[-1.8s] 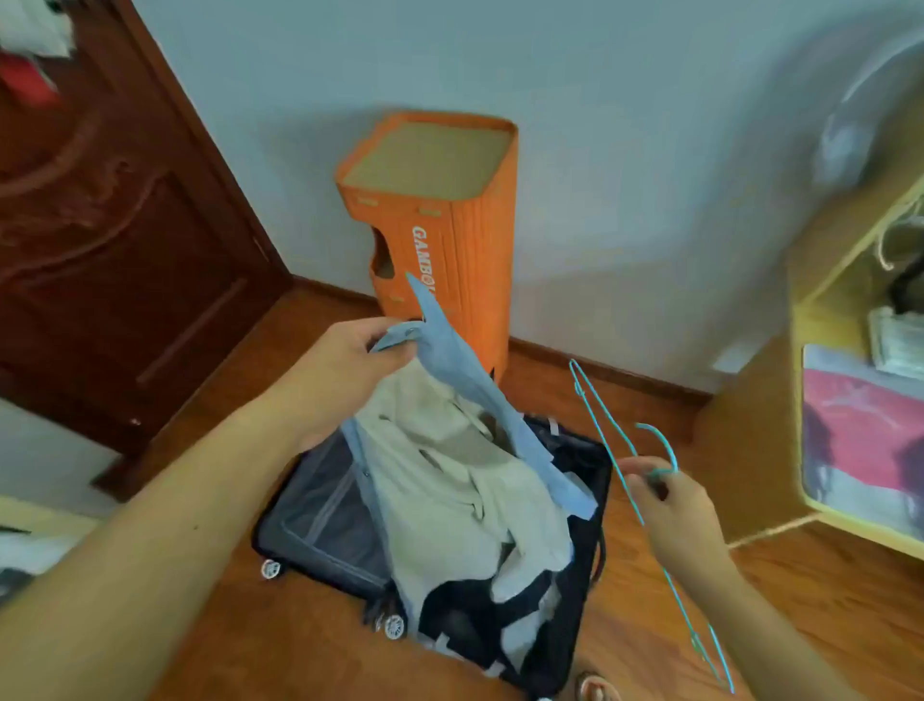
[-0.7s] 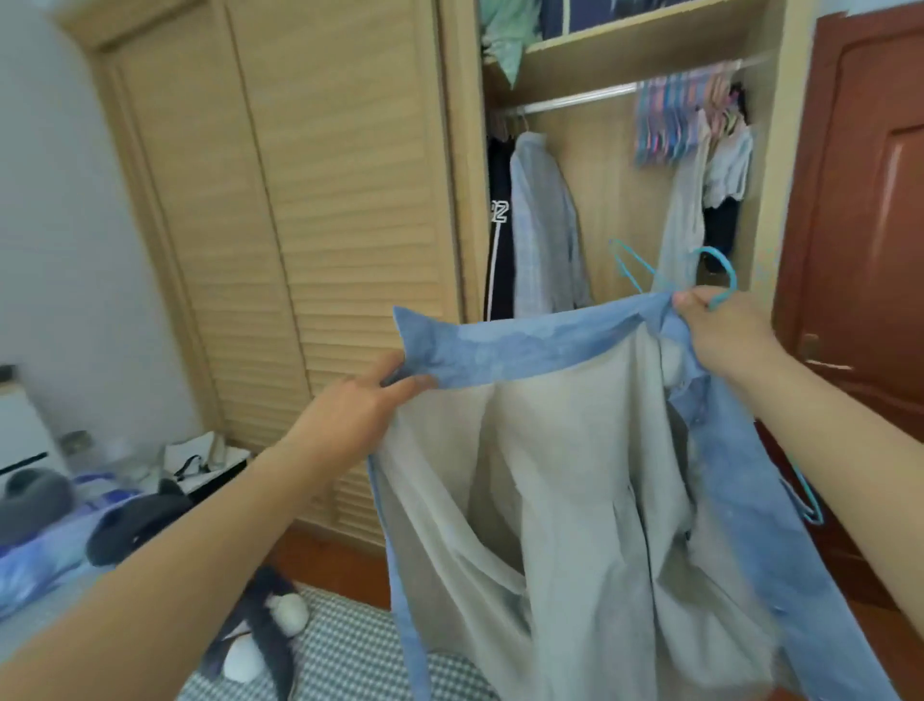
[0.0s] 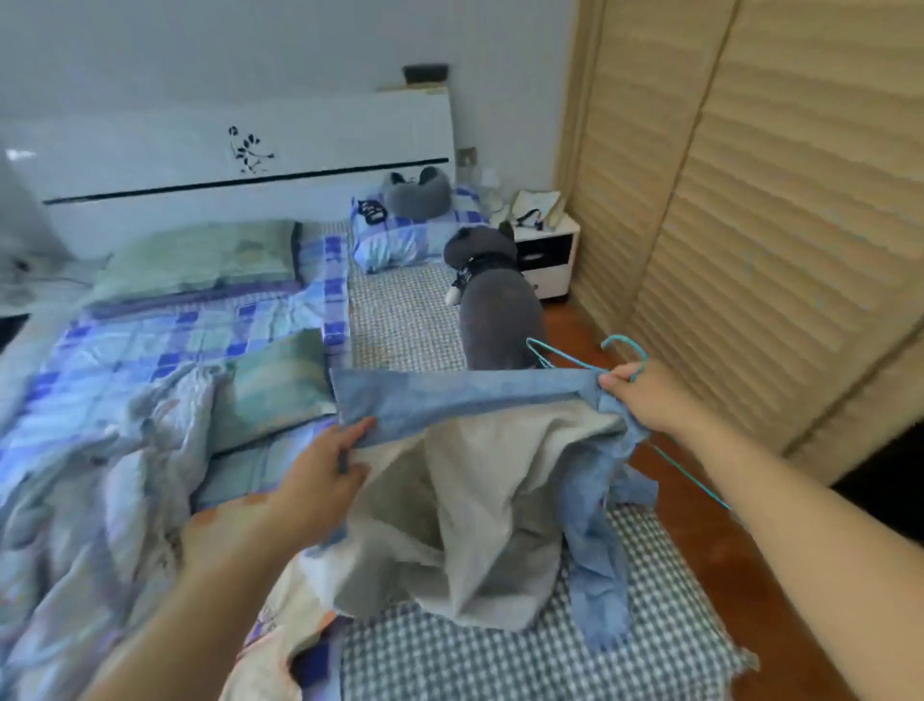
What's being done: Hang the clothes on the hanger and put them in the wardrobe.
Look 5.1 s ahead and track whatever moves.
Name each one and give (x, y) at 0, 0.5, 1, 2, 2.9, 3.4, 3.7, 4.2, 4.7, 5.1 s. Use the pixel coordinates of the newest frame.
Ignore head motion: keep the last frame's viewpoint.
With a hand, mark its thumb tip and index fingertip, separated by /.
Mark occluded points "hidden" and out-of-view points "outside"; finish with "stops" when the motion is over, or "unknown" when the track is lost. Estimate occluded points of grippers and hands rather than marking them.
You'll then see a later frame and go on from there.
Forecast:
light blue button-up shirt: (469, 499) (510, 540) (514, 518) (497, 521) (485, 525) (490, 532) (500, 496) (575, 227) (542, 239) (580, 181)
turquoise wire hanger: (614, 383) (608, 466) (593, 544) (582, 470) (453, 610) (489, 571) (511, 408) outside outside outside
left hand: (361, 468)/(368, 427) (403, 572)/(405, 520) (427, 467)/(431, 418) (415, 479)/(410, 481) (405, 502)/(416, 505) (418, 487)/(427, 494) (406, 385)/(435, 380) outside outside outside
right hand: (604, 385)/(609, 404) (606, 456)/(597, 432) (602, 521)/(610, 557) (585, 462)/(576, 488) (498, 593)/(491, 551) (553, 537)/(566, 541) (653, 355)/(641, 366) outside (712, 1)/(668, 0) outside

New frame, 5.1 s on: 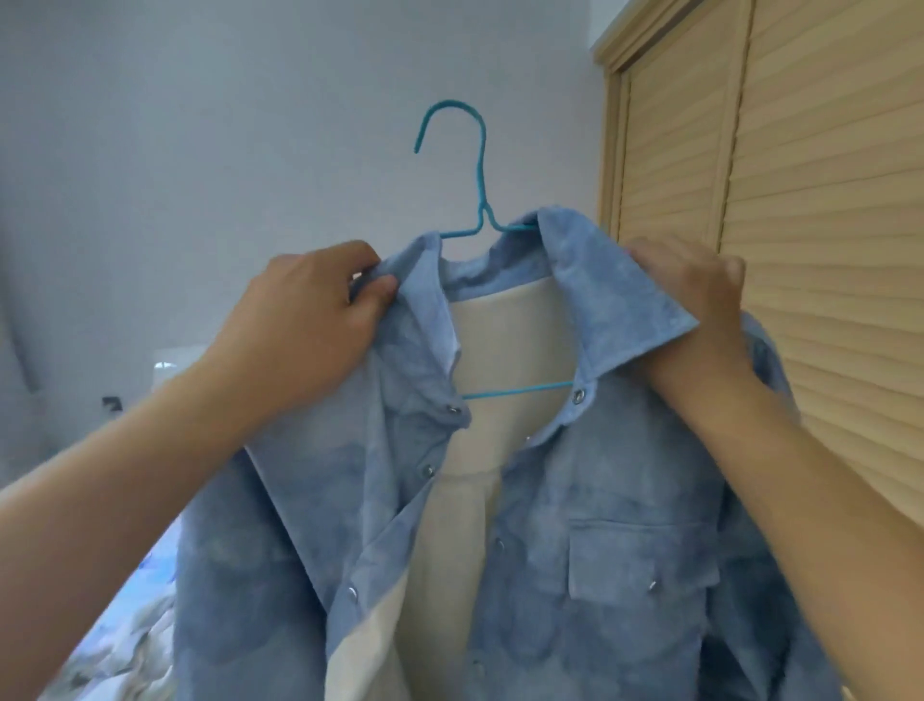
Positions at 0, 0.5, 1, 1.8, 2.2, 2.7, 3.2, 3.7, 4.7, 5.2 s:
light blue button-up shirt: (498, 506) outside outside outside outside outside outside outside outside outside
turquoise wire hanger: (484, 231) (469, 544) (476, 664) stops
left hand: (383, 271)/(377, 289) (416, 563)/(403, 558) outside outside outside outside outside outside outside outside
right hand: (607, 280)/(624, 300) (532, 591)/(537, 567) outside outside outside outside outside outside outside outside

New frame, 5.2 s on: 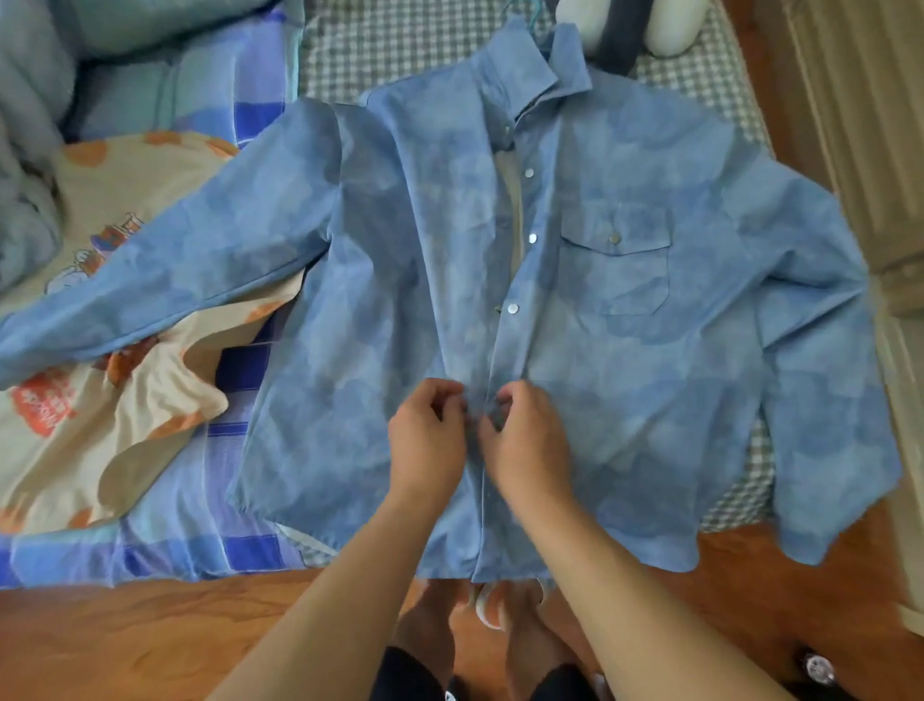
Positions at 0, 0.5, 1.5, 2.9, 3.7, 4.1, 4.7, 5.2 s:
light blue button-up shirt: (505, 318) (508, 306) (494, 296) (498, 289) (500, 294) (504, 270) (518, 224) (511, 243)
left hand: (449, 404)/(464, 394) (491, 395)/(472, 397) (467, 403)/(481, 410) (478, 315)/(489, 309) (463, 329)/(477, 330) (454, 259)/(471, 258) (510, 51)/(505, 48) (492, 210)/(506, 199)
right hand: (483, 414)/(497, 399) (513, 423)/(508, 421) (489, 407)/(475, 401) (501, 327)/(500, 309) (497, 329)/(484, 328) (545, 241)/(526, 233) (621, 19)/(611, 18) (509, 222)/(524, 209)

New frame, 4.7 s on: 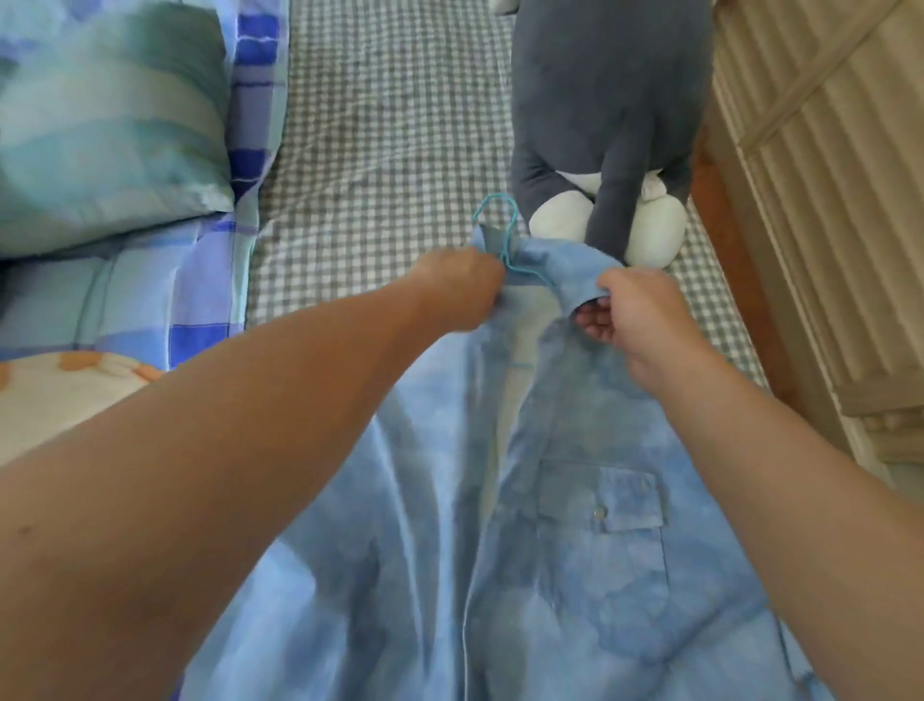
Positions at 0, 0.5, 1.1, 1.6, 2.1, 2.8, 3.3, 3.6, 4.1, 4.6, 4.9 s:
light blue button-up shirt: (498, 499) (490, 523) (482, 545) (498, 539) (496, 552) (494, 552) (497, 530) (493, 512) (498, 509) (506, 505) (494, 510)
left hand: (483, 295)/(478, 286) (467, 476)/(483, 462) (448, 484)/(455, 468) (473, 478)/(473, 483) (486, 492)/(489, 478) (487, 507)/(502, 503) (467, 395)/(473, 376) (458, 422)/(482, 396) (484, 414)/(483, 407) (500, 386)/(491, 389) (498, 416)/(495, 401)
right hand: (603, 284)/(593, 288) (487, 489)/(504, 473) (481, 483)/(509, 479) (524, 501)/(529, 515) (511, 500)/(508, 496) (504, 514)/(486, 491) (483, 343)/(524, 329) (619, 334)/(602, 351) (535, 416)/(531, 428) (546, 390)/(537, 423) (515, 400)/(511, 410)

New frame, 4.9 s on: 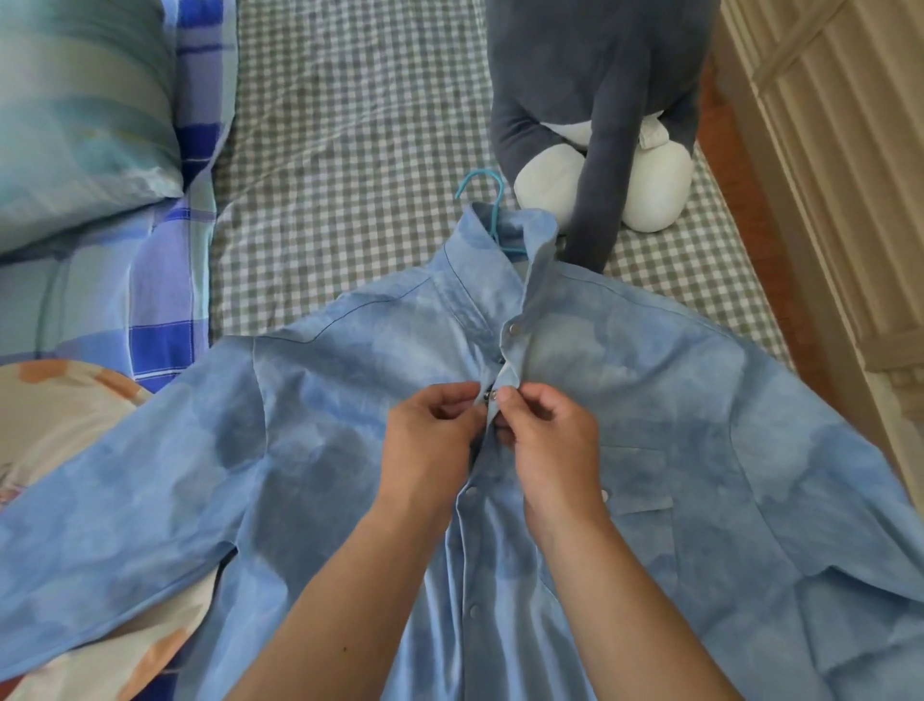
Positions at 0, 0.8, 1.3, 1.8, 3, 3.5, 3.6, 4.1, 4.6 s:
light blue button-up shirt: (484, 513) (480, 525) (476, 510) (497, 507) (468, 495) (484, 507) (488, 510) (481, 536) (474, 553)
turquoise wire hanger: (494, 231) (494, 231) (494, 231) (494, 231) (491, 245) (494, 257) (495, 259) (499, 281) (492, 298)
left hand: (484, 409)/(481, 392) (489, 430)/(496, 395) (448, 404)/(470, 386) (484, 304)/(538, 260) (503, 318)/(500, 335) (514, 369)/(484, 382) (519, 374)/(486, 400) (424, 458)/(450, 427) (410, 478)/(432, 466)
right hand: (503, 390)/(497, 402) (496, 436)/(481, 392) (540, 330)/(498, 287) (580, 357)/(567, 365) (520, 332)/(514, 310) (517, 352)/(525, 359) (521, 359)/(530, 372) (549, 408)/(537, 404) (522, 292)/(518, 305)

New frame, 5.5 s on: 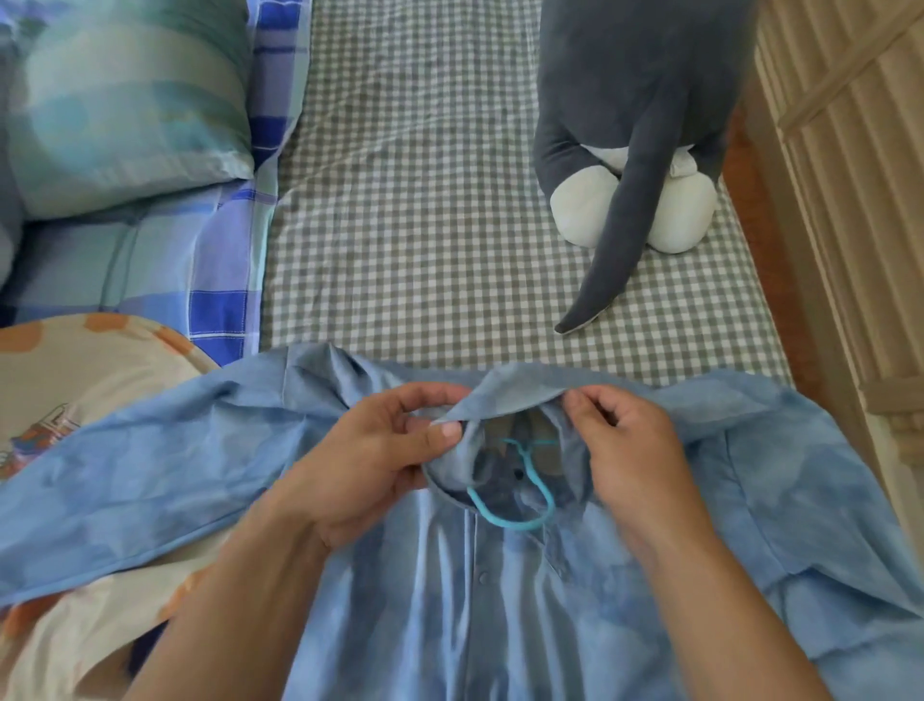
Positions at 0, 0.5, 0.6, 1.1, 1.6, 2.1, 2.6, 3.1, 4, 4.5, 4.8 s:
light blue button-up shirt: (491, 571) (486, 590) (491, 596) (488, 665) hidden hidden hidden hidden hidden hidden hidden
turquoise wire hanger: (523, 455) (496, 498) (497, 509) (524, 532) hidden hidden hidden hidden hidden hidden hidden
left hand: (462, 425)/(474, 407) (435, 463)/(434, 470) (433, 495)/(439, 501) (415, 512)/(437, 510) unknown
right hand: (568, 391)/(547, 408) (622, 414)/(592, 422) (610, 463)/(591, 450) (526, 619)/(509, 608) unknown

